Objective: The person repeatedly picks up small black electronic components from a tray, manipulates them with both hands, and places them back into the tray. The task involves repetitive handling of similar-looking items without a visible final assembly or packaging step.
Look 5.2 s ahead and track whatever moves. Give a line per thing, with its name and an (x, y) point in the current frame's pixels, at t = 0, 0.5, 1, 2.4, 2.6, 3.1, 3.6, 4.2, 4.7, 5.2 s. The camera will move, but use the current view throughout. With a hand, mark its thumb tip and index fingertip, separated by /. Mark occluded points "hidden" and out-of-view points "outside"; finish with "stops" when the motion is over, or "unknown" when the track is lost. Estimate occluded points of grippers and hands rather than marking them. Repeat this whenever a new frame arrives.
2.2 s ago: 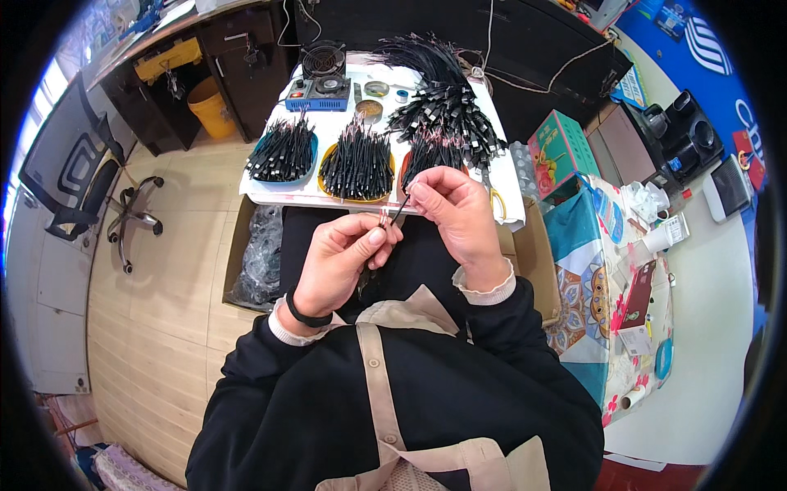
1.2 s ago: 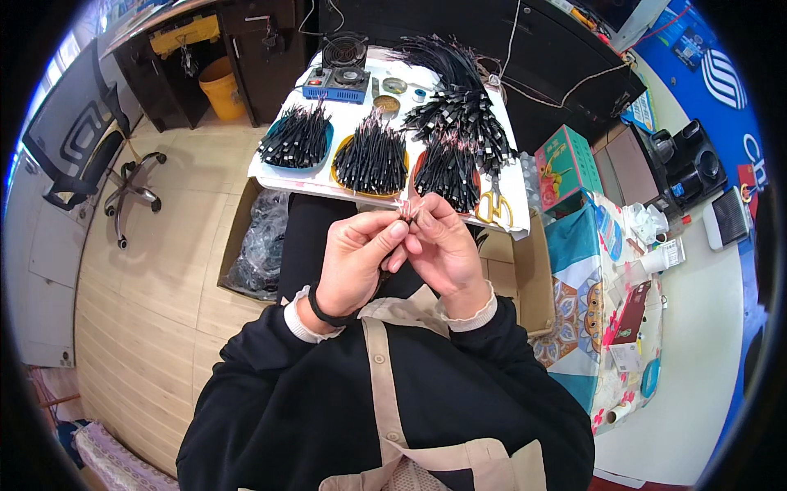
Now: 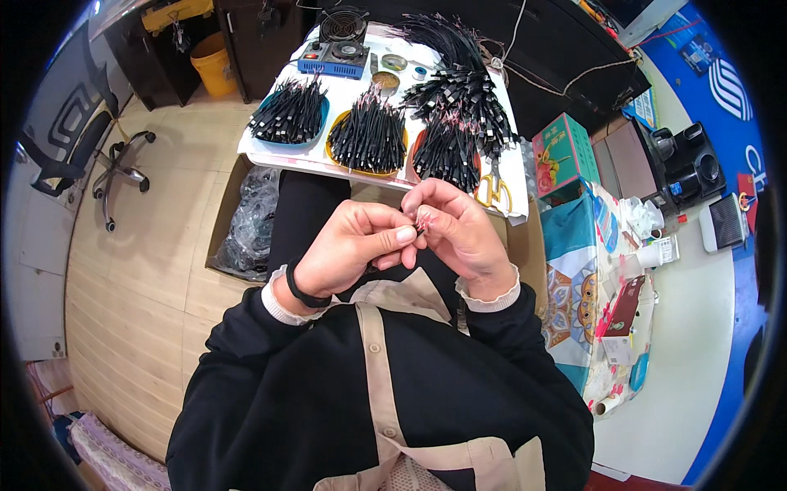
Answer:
black cable bundle with stripped ends: (418, 228) (417, 235) (411, 230) (407, 255) (320, 222) (407, 240) (405, 241) (405, 270) (388, 257) (397, 280)
left hand: (411, 230)/(421, 242) (414, 242)/(422, 249) (409, 233)/(416, 238) (401, 258)/(403, 262) (392, 242)/(405, 231) (396, 249)/(398, 240) (396, 249)/(399, 246) (395, 275)/(403, 278) (380, 256)/(390, 255) (390, 280)/(399, 278)
right hand: (425, 209)/(415, 204) (422, 218)/(410, 193) (413, 218)/(416, 186) (418, 255)/(427, 243) (417, 238)/(419, 240) (419, 244)/(426, 233) (419, 250)/(424, 234) (412, 277)/(413, 256) (440, 230)/(441, 211) (408, 282)/(411, 269)

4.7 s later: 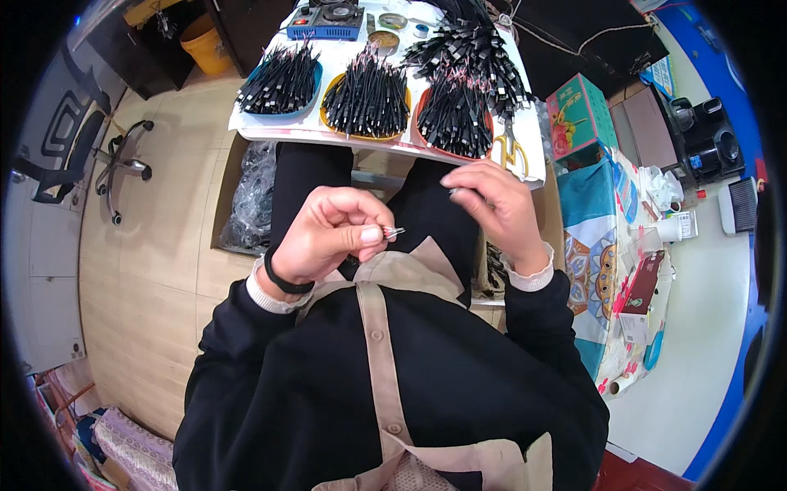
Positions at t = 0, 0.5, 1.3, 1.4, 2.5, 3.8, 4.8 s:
black cable bundle with stripped ends: (389, 233) (400, 259) (404, 191) (406, 187) (413, 105) (384, 45) (383, 43)
left hand: (380, 232)/(391, 230) (391, 259)/(402, 256) (394, 190)/(403, 182) (394, 186)/(404, 177) (402, 106)/(410, 103) (384, 45)/(383, 44) (383, 43)/(381, 43)
right hand: (449, 199)/(448, 178) (412, 260)/(415, 246) (419, 203)/(422, 189) (420, 190)/(420, 186) (425, 115)/(425, 104) (428, 123)/(423, 120) (433, 134)/(428, 131)

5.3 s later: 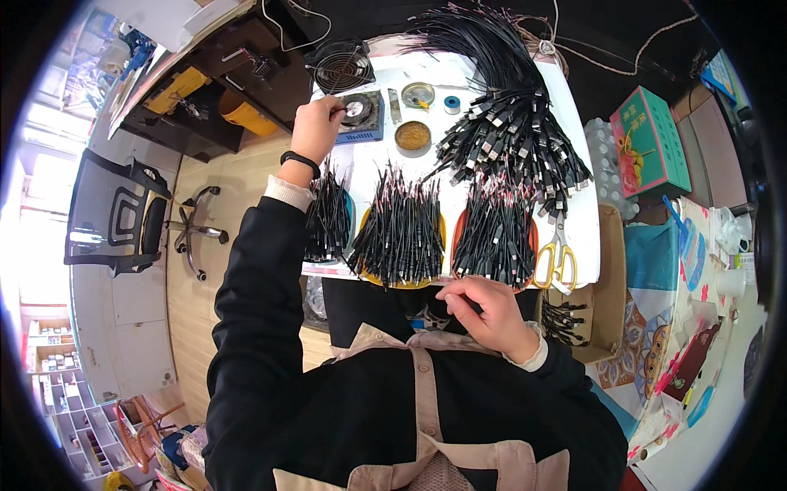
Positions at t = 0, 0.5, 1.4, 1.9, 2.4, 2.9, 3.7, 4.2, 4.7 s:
black cable bundle with stripped ends: (343, 112) (341, 111) (325, 264) (640, 376) (595, 276) hidden hidden hidden hidden
black cable bundle with stripped ends: hidden hidden hidden hidden hidden hidden (276, 182) (360, 260) (375, 276)
left hand: (342, 112)/(341, 109) (336, 111)/(337, 110) (319, 201)/(324, 193) (369, 247)/(370, 219) (371, 232)/(364, 210) (344, 208)/(341, 199) (280, 191)/(279, 192) (350, 256)/(364, 254) (368, 243)/(379, 241)
right hand: (450, 301)/(449, 296) (445, 297)/(444, 293) (430, 314)/(420, 299) (596, 390)/(576, 389) (594, 269)/(586, 276) (579, 272)/(576, 273) (508, 265)/(513, 259) (439, 215)/(452, 217) (436, 198)/(448, 201)

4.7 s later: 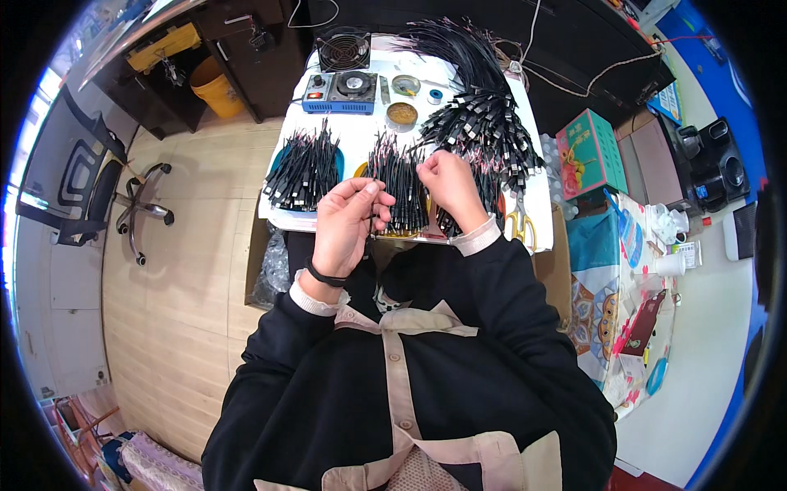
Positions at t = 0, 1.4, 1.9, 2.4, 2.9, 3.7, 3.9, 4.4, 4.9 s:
black cable bundle with stripped ends: (373, 218) (421, 213) (442, 251) (499, 286) (474, 268) (426, 285) (430, 273) (400, 225) (423, 265)
short black connector cable: hidden (440, 229) (562, 254) (626, 269) (659, 278) (667, 325) (672, 324) hidden hidden
left hand: (371, 185)/(380, 185) (415, 217)/(420, 207) (435, 249)/(446, 257) (488, 278)/(488, 281) (468, 271)/(469, 274) (436, 228)/(445, 234) (431, 224)/(433, 230) (386, 199)/(396, 198) (319, 150)/(307, 152)
right hand: (420, 166)/(428, 171) (432, 211)/(433, 205) (449, 243)/(442, 238) (508, 271)/(502, 266) (665, 302)/(658, 303) (667, 343)/(662, 345) (666, 333)/(665, 343) (407, 256)/(409, 255) (419, 255)/(420, 262)

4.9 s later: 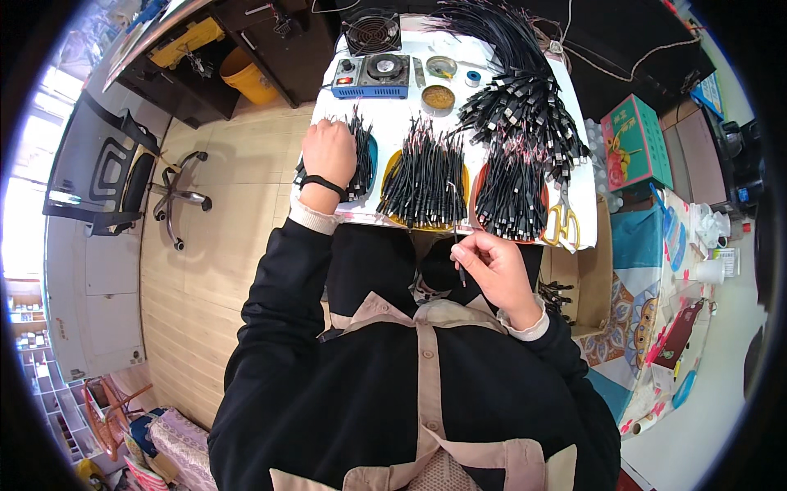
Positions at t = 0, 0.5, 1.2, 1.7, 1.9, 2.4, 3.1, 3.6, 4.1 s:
black cable bundle with stripped ends: (459, 260) (457, 266) (451, 241) (470, 232) (471, 230) (468, 234) (471, 248) (476, 259) (473, 240)
left hand: (352, 137)/(339, 139) (361, 144)/(372, 138) (445, 214)/(462, 213) (463, 233)/(473, 232) (465, 235)/(474, 234) (456, 235)/(472, 234) (459, 247)/(473, 265) (467, 265)/(484, 259) (467, 246)/(479, 244)
right hand: (455, 251)/(456, 257) (457, 256)/(452, 264) (454, 263)/(464, 262) (497, 229)/(492, 229) (485, 225)/(483, 222) (490, 231)/(482, 228) (487, 239)/(477, 231) (491, 243)/(480, 245) (529, 194)/(530, 194)

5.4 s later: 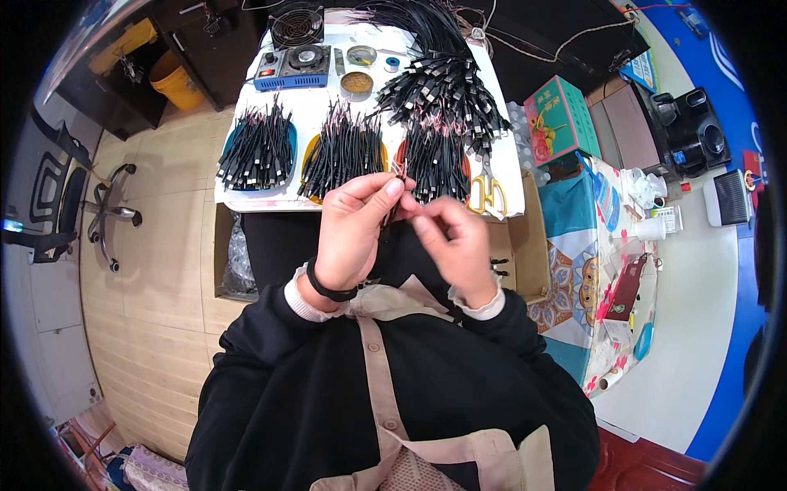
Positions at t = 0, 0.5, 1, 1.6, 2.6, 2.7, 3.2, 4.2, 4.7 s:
black cable bundle with stripped ends: (393, 206) (404, 196) (413, 213) (400, 208) (334, 164) (296, 156) (356, 226) (392, 259) (408, 275)
long black USB cable: hidden hidden hidden hidden (378, 232) (335, 227) (384, 208) (403, 262) (415, 272)
left hand: (393, 183)/(410, 181) (395, 199)/(407, 195) (404, 217)/(416, 227) (396, 216)/(405, 221) (299, 110)/(315, 110) (280, 126)/(294, 129) (354, 220)/(364, 218) (389, 267)/(396, 256) (402, 280)/(415, 274)
right hand: (415, 219)/(418, 216) (422, 186)/(419, 181) (422, 198)/(415, 196) (484, 66)/(486, 77) (431, 264)/(429, 275) (413, 269)/(413, 277) (418, 180)/(417, 176) (393, 285)/(398, 280) (423, 273)/(420, 264)

